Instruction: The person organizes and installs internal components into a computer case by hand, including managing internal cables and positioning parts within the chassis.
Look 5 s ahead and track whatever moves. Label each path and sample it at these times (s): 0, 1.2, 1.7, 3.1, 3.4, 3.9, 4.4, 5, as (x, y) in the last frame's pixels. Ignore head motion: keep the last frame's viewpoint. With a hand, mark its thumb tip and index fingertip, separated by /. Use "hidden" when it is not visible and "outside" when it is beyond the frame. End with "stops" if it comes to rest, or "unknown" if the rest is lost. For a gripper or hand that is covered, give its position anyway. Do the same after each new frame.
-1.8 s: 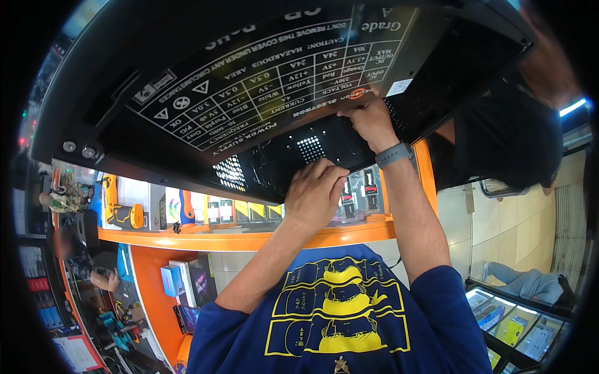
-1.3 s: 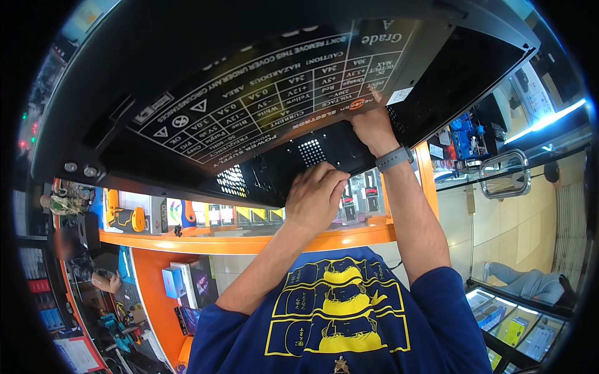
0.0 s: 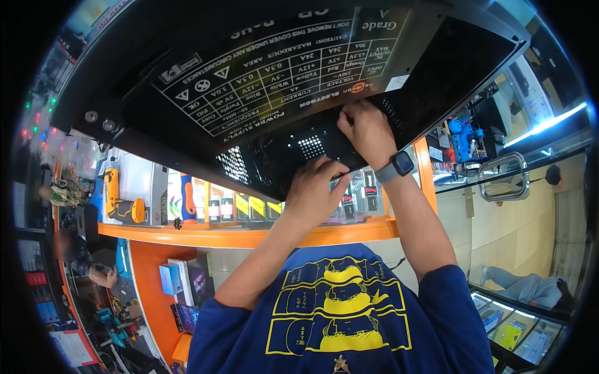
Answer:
black internal computer cable: (347, 116) (348, 109) (349, 110) (350, 108) hidden hidden hidden (270, 133)
left hand: (345, 177)/(343, 172) (349, 179)/(345, 172) (348, 179)/(345, 171) (349, 181)/(346, 171) (350, 183)/(346, 171) (349, 188)/(347, 173) (349, 185)/(347, 173) (338, 211)/(339, 194)
right hand: (344, 117)/(347, 113) (342, 109)/(343, 103) (343, 108)/(344, 103) (346, 108)/(343, 104) (347, 108)/(343, 103) (350, 108)/(344, 105) (344, 113)/(343, 109) (284, 140)/(267, 136)

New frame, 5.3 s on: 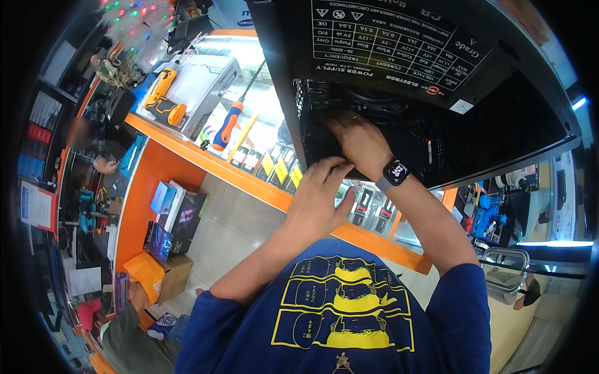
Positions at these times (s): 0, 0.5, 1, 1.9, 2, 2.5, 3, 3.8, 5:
left hand: (349, 190)/(351, 168) (358, 203)/(364, 189) (351, 205)/(355, 192) (349, 204)/(354, 193) (350, 204)/(355, 194) (350, 206)/(354, 194) (346, 206)/(352, 195) (347, 207)/(352, 196) (224, 53)/(244, 57)
right hand: (342, 137)/(324, 117) (318, 138)/(321, 118) (327, 133)/(321, 119) (326, 132)/(321, 117) (324, 132)/(320, 117) (315, 130)/(320, 118) (320, 129)/(318, 114) (327, 123)/(324, 110) (316, 128)/(316, 121)

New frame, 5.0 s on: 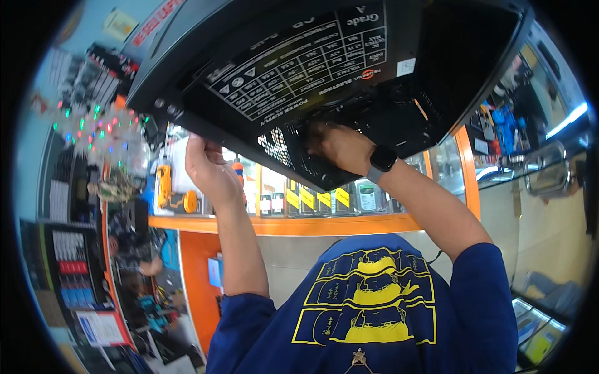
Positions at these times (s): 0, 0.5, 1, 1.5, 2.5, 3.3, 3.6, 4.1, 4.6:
black internal computer cable: (314, 138) (304, 128) stops
left hand: (195, 136)/(214, 130) (251, 115)/(262, 103) (256, 124)/(267, 113) (256, 126)/(267, 117) (258, 129)/(269, 121) (259, 130)/(269, 123) stops
right hand: (312, 149)/(309, 143) (310, 139)/(308, 134) (311, 137)/(310, 128) (309, 143)/(307, 135) (306, 141)/(308, 131) (306, 138)/(311, 134) stops

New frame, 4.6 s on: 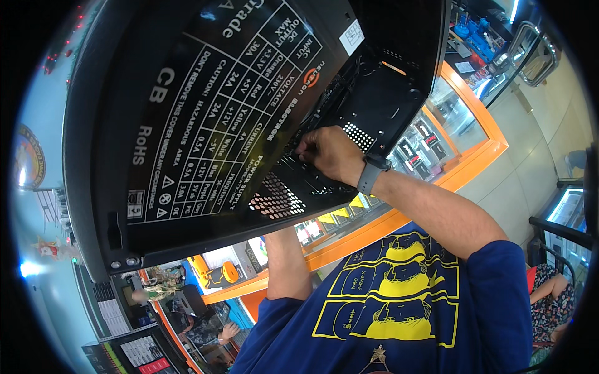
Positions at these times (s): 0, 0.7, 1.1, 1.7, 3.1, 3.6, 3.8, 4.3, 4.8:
black internal computer cable: (299, 152) (300, 150) (302, 148) (307, 154) (317, 148) (314, 153) (315, 152) (330, 143) (326, 137)
left hand: (256, 176)/(263, 167) (255, 176)/(264, 167) (257, 175)/(264, 167) (255, 175)/(265, 168) (258, 176)/(268, 171) (257, 177)/(267, 171) (257, 176)/(267, 171) (234, 211)/(240, 201) (359, 156)/(321, 146)
right hand: (304, 155)/(301, 151) (307, 153)/(306, 148) (308, 154)/(305, 150) (326, 166)/(312, 162) (328, 151)/(320, 140) (324, 157)/(315, 147) (324, 156)/(317, 148) (330, 145)/(324, 139) (331, 138)/(321, 136)

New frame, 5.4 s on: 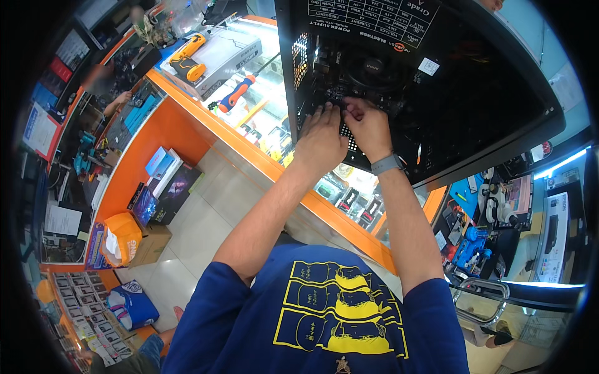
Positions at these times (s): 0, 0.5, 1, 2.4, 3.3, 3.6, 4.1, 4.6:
left hand: (338, 134)/(333, 105) (340, 133)/(326, 103) (344, 136)/(333, 105) (352, 144)/(341, 109) (340, 126)/(333, 103) (338, 127)/(333, 104) (344, 132)/(334, 105) (346, 151)/(337, 118)

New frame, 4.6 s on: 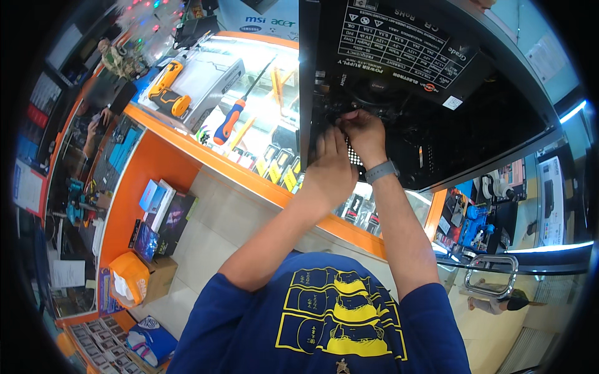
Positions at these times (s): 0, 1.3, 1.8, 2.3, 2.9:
left hand: (351, 167)/(337, 135) (323, 79)/(332, 87) (317, 73)/(331, 84) (266, 106)/(286, 87) (249, 223)/(243, 205)
right hand: (342, 120)/(343, 120) (343, 121)/(345, 120) (344, 120)/(346, 117) (383, 190)/(382, 180) (328, 214)/(327, 189)

